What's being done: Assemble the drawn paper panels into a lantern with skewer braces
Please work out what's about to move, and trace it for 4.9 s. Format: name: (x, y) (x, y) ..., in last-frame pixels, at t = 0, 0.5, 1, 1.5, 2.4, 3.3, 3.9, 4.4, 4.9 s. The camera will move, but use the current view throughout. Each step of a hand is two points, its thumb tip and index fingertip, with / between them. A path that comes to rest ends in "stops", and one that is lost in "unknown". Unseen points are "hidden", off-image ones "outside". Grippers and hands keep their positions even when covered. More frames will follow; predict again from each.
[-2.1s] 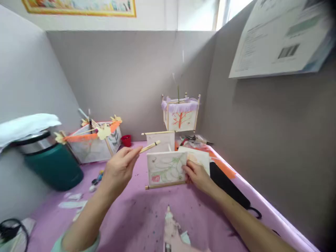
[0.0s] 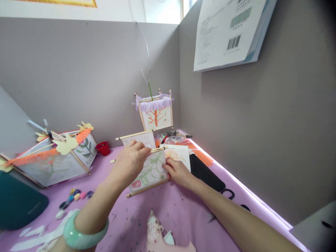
wooden skewer brace: (148, 153) (150, 152) (140, 156) (140, 155) (142, 154) (141, 155) (143, 153) (144, 153) (146, 152)
three-panel paper lantern frame: (147, 163) (147, 162) (141, 165) (139, 165) (140, 165) (140, 165) (142, 163) (145, 162) (147, 161)
left hand: (151, 152)/(150, 153) (150, 153)/(150, 155) (106, 152)/(114, 147) (115, 161)/(121, 158) (117, 160)/(121, 156) (122, 164)/(125, 158) (124, 162)/(128, 158) (126, 163)/(128, 157) (128, 161)/(130, 155)
right hand: (164, 165)/(167, 171) (166, 153)/(165, 141) (163, 155)/(160, 148) (163, 155)/(160, 147) (163, 155)/(160, 147) (163, 156)/(160, 148) (167, 166)/(164, 166) (170, 176)/(169, 178) (170, 177)/(171, 180)

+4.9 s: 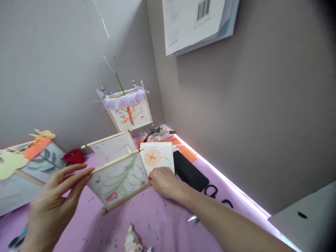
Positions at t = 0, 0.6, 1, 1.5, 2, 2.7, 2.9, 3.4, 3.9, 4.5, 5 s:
wooden skewer brace: (116, 160) (109, 164) (110, 163) (110, 163) (110, 163) (111, 163) (106, 165) (107, 165) (111, 163) stops
three-panel paper lantern frame: (118, 172) (109, 177) (109, 177) (109, 177) (109, 177) (109, 177) (106, 179) (108, 178) (111, 177) stops
left hand: (90, 177)/(93, 169) (84, 180)/(89, 174) (87, 180)/(93, 170) (88, 178)/(94, 170) (87, 178)/(93, 170) (89, 177)/(98, 169) (78, 179)/(89, 169) (85, 182)/(87, 172) (88, 176)/(95, 167) stops
right hand: (152, 182)/(153, 184) (133, 159)/(127, 155) (135, 155)/(128, 153) (138, 154)/(129, 154) (138, 156)/(127, 154) (137, 155)/(129, 154) (136, 157)/(129, 154) (135, 157)/(130, 152) (135, 159)/(129, 152) (137, 157)/(130, 151) (135, 157)/(132, 153)

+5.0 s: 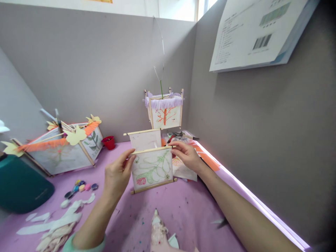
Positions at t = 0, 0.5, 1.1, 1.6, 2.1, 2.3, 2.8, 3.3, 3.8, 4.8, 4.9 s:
wooden skewer brace: (152, 150) (153, 149) (153, 150) (152, 148) (149, 147) (147, 147) (117, 169) (133, 169) (140, 185) (154, 166) (153, 169)
three-panel paper lantern frame: (151, 161) (151, 160) (151, 160) (151, 161) (151, 161) (149, 162) (126, 166) (127, 151) (138, 159) (135, 155) (130, 156)
left hand: (134, 157)/(134, 150) (136, 156)/(140, 151) (135, 156)/(140, 151) (139, 153)/(141, 145) (139, 135)/(143, 134) (135, 136)/(138, 138) (95, 160)/(100, 157) (101, 166)/(102, 160) (121, 186)/(118, 184) (119, 189)/(119, 191) (118, 189)/(117, 192)
right hand: (171, 151)/(168, 146) (171, 150)/(168, 145) (170, 150)/(168, 146) (170, 149)/(167, 143) (169, 158)/(167, 157) (167, 157)/(167, 159) (146, 154)/(140, 155) (144, 145)/(138, 146) (157, 162)/(151, 150) (154, 177)/(156, 178) (153, 179)/(156, 181)

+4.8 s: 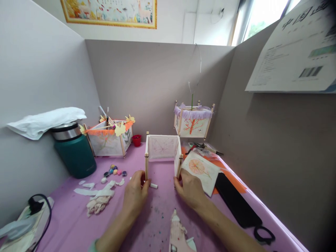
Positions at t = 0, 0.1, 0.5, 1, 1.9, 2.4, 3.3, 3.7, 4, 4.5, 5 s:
three-panel paper lantern frame: (163, 154) (159, 154) (159, 154) (158, 153) (152, 154) (151, 149) (153, 154) stops
paper panel with orange flower drawing: (201, 172) (201, 172) (201, 172) (201, 172) (201, 172) (201, 172) (201, 172) (201, 172) (197, 170) (198, 171) (210, 156)
white marker pen: (150, 185) (150, 185) (150, 185) (150, 185) (150, 185) (150, 185) (150, 185) (144, 183) (119, 177) (116, 173) (115, 174)
left hand: (148, 179)/(147, 181) (147, 179)/(145, 181) (142, 181)/(142, 183) (135, 180)/(134, 182) (133, 155)/(135, 156) (131, 154)/(133, 156) (126, 183)/(132, 180) (130, 183)/(132, 185) (111, 177)/(113, 178) (105, 169)/(105, 173) (135, 181)/(137, 185)
right hand: (177, 178)/(178, 180) (176, 179)/(178, 182) (177, 177)/(180, 181) (177, 176)/(179, 179) (177, 156)/(173, 152) (180, 154)/(177, 157) (175, 187)/(177, 185) (186, 178)/(189, 182) (207, 164)/(208, 167) (213, 168)/(212, 164) (232, 151)/(229, 150)

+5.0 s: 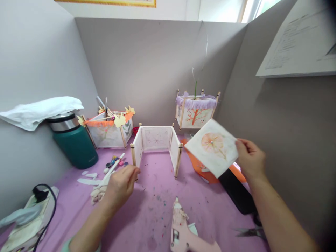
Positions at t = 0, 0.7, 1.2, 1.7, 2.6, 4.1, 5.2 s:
wooden skewer brace: (178, 160) (178, 160) (178, 160) (178, 160) (178, 160) (171, 160) (172, 159)
three-panel paper lantern frame: (156, 145) (156, 145) (156, 145) (156, 145) (156, 145) (167, 140) (163, 134)
paper panel with orange flower drawing: (213, 147) (169, 168) (163, 162) (163, 170) (156, 167) (161, 165) (153, 158)
left hand: (137, 171)/(138, 175) (144, 169)/(147, 174) (135, 165)/(137, 163) (138, 166)/(140, 164) (136, 167)/(135, 167) (141, 172)/(137, 172) (149, 180)/(141, 177)
right hand: (236, 141)/(233, 140) (193, 159)/(192, 153) (187, 165)/(186, 164) (181, 178)/(181, 183) (174, 174)/(177, 179) (171, 177)/(173, 180) (173, 175)/(176, 180)

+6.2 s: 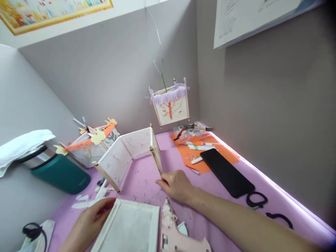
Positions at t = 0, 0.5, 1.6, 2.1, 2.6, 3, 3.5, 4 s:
wooden skewer brace: (157, 162) (158, 162) (154, 161) (154, 163) (149, 150) (149, 132) (149, 142) (132, 138)
three-panel paper lantern frame: (132, 152) (133, 151) (132, 152) (133, 150) (128, 137) (141, 160) (140, 172) (126, 162)
paper panel with orange flower drawing: (133, 207) (132, 233) stops
right hand: (158, 181)/(164, 184) (159, 175)/(163, 171) (148, 133)/(153, 137) (147, 133)/(150, 135) (151, 147)/(152, 147) (165, 167)/(160, 166) (164, 176)/(165, 173) (144, 176)/(146, 172)

